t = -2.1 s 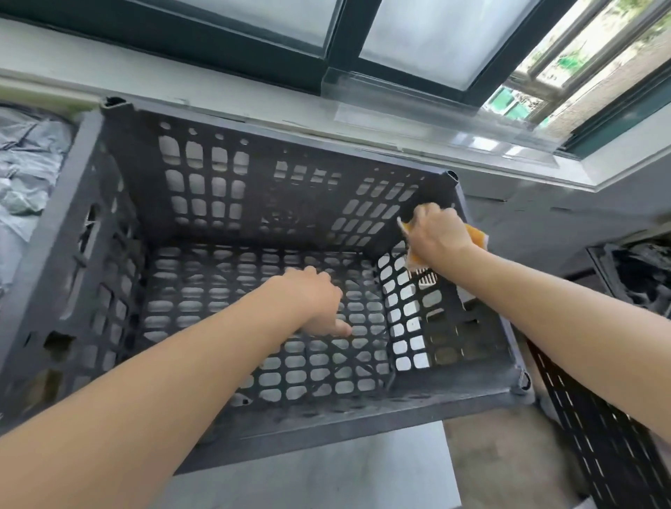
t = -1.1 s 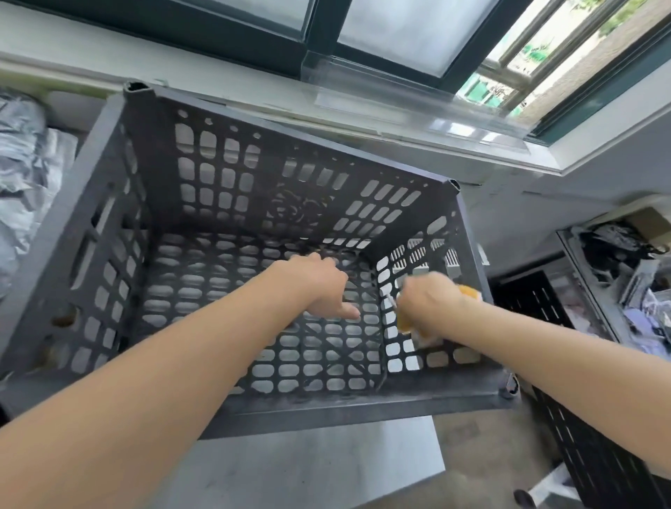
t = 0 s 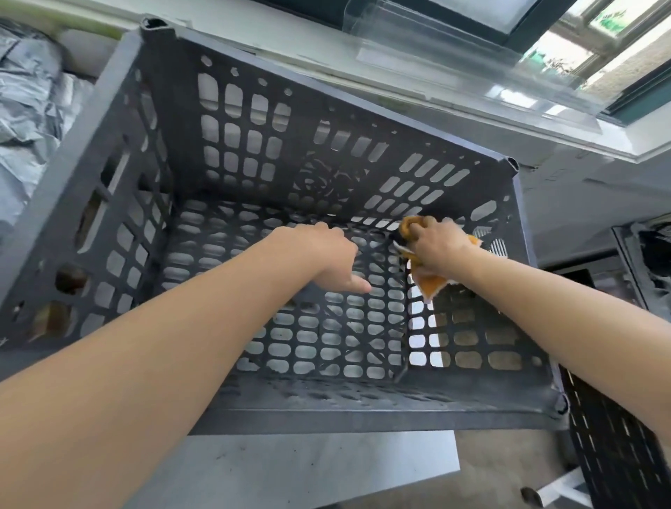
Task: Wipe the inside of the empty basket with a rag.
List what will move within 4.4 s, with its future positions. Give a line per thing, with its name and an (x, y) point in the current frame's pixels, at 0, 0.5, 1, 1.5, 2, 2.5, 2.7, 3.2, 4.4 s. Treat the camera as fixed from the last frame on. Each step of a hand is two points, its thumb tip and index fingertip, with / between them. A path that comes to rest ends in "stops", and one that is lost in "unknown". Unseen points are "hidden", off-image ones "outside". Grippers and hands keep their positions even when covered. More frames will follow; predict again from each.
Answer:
orange rag with white trim: (432, 262) (431, 358) (307, 318) (203, 240) (180, 209) (185, 135) (161, 170) (120, 351) (159, 334)
left hand: (371, 285)/(346, 254) (376, 275)/(355, 240) (292, 242)/(276, 197) (202, 172)/(179, 82) (205, 177)/(144, 31) (211, 155)/(136, 24) (164, 112)/(96, 29) (126, 85)/(80, 45) (130, 100)/(80, 56)
right hand: (413, 268)/(418, 243) (405, 363)/(421, 352) (269, 298)/(294, 303) (195, 183)/(200, 208) (199, 140)/(186, 166) (201, 56)/(152, 71) (169, 80)/(134, 101) (98, 323)/(33, 343) (141, 264)/(118, 304)

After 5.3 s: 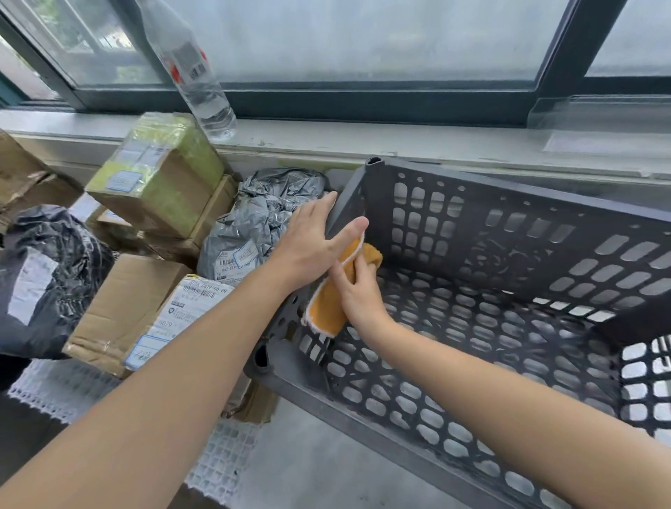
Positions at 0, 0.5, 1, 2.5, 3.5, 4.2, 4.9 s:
orange rag with white trim: (335, 292) (355, 285) (359, 256) (359, 295) (363, 297) (344, 362) (371, 266)
left hand: (364, 219)/(335, 190) (359, 215)/(333, 191) (359, 215)/(337, 194) (356, 211)/(349, 208) (368, 226)/(344, 204) (370, 225)/(344, 206) (380, 224)/(343, 176)
right hand: (328, 252)/(349, 227) (329, 287)/(359, 235) (332, 278)/(358, 220) (343, 301)/(352, 267) (348, 310)/(360, 277) (329, 389)/(338, 383) (372, 243)/(369, 248)

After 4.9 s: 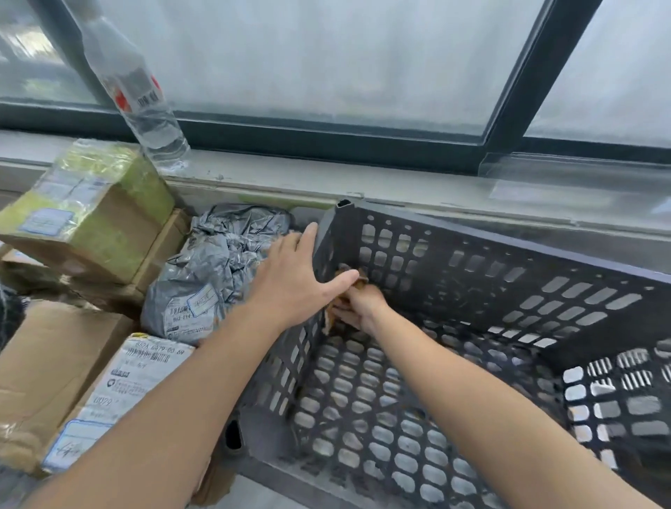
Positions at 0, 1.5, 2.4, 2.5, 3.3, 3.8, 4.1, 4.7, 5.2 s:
orange rag with white trim: (339, 304) (373, 237) (373, 259) (375, 259) (392, 243) (349, 251) (399, 240) (502, 264) (609, 295)
left hand: (354, 269)/(312, 217) (351, 281)/(325, 218) (355, 286)/(325, 219) (354, 287)/(325, 219) (351, 289)/(325, 220) (350, 289)/(325, 220) (352, 289)/(325, 219) (404, 303)/(389, 233) (466, 320)/(455, 247)
right hand: (339, 281)/(335, 285) (400, 257)/(399, 231) (373, 273)/(383, 244) (382, 267)/(379, 232) (411, 244)/(394, 234) (370, 258)/(358, 246) (418, 243)/(411, 222) (514, 279)/(522, 253) (653, 334)/(647, 306)

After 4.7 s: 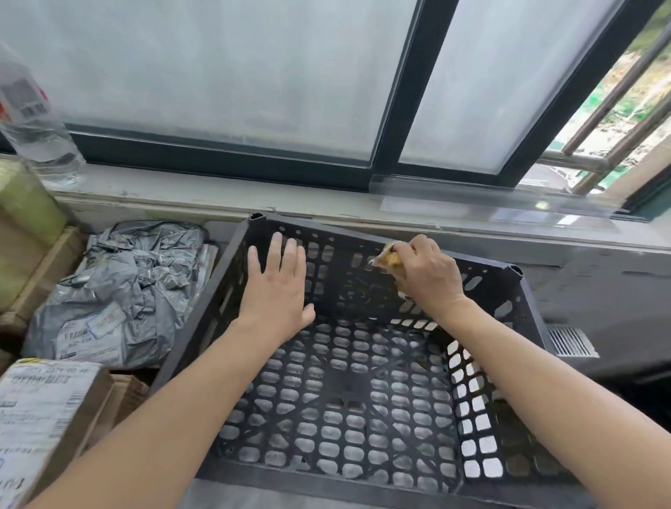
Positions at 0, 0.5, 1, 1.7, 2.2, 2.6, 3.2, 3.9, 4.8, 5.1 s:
orange rag with white trim: (391, 261) (464, 279) (491, 331) (382, 341) (389, 305) (356, 294) (320, 323) (301, 326) (357, 309) (368, 311)
left hand: (316, 299)/(298, 240) (366, 308)/(353, 249) (367, 317)/(354, 263) (360, 319)/(346, 270) (356, 313)/(341, 262) (333, 310)/(310, 262) (308, 315)/(288, 263) (298, 313)/(279, 259) (334, 317)/(315, 264) (341, 323)/(322, 269)
right hand: (401, 273)/(403, 252) (491, 304)/(485, 283) (464, 310)/(461, 305) (388, 322)/(388, 327) (404, 280)/(403, 286) (361, 257)/(360, 263) (323, 297)/(329, 310) (292, 292)/(289, 302) (367, 280)/(363, 291) (387, 285)/(380, 293)

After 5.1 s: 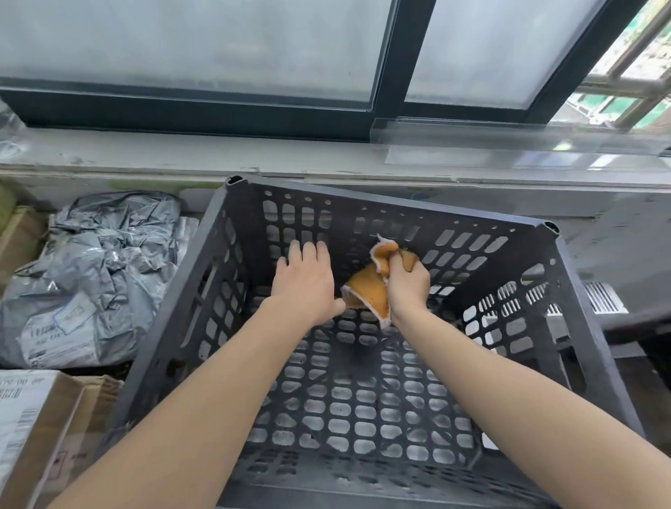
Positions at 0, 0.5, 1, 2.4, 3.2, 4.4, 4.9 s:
orange rag with white trim: (374, 281) (381, 313) (363, 301) (335, 324) (517, 329) (637, 434) (550, 239)
left hand: (343, 298)/(319, 238) (351, 308)/(329, 246) (348, 301)/(323, 241) (332, 308)/(308, 248) (410, 329)/(390, 255) (515, 358)/(480, 274) (491, 335)/(451, 255)
right hand: (395, 251)/(388, 261) (394, 284)/(396, 294) (372, 272)/(370, 280) (334, 293)/(340, 297) (520, 307)/(516, 290) (623, 408)/(622, 399) (570, 215)/(564, 200)

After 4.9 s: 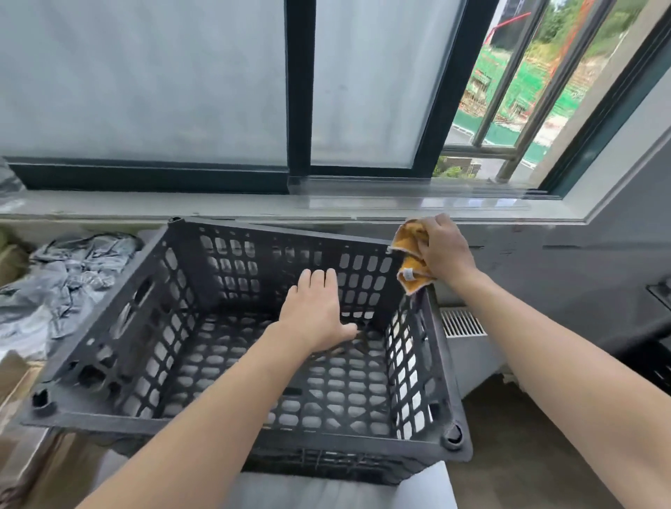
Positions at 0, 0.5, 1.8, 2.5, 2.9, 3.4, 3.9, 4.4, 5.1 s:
orange rag with white trim: (413, 255) (328, 244) (103, 392) (270, 434) (324, 407) (311, 411) (280, 343) (252, 333) (231, 321)
left hand: (356, 323)/(329, 265) (285, 290)/(258, 240) (121, 236)/(104, 230) (244, 283)/(216, 265) (268, 296)/(242, 277) (248, 296)/(223, 277) (241, 301)/(230, 278) (242, 309)/(240, 311) (221, 255)/(226, 267)
right hand: (420, 235)/(419, 226) (328, 233)/(324, 224) (83, 389)/(35, 399) (294, 434)/(266, 472) (314, 398)/(296, 407) (288, 415)/(271, 422) (268, 324)/(268, 316) (237, 339)/(251, 302) (268, 292)/(279, 295)

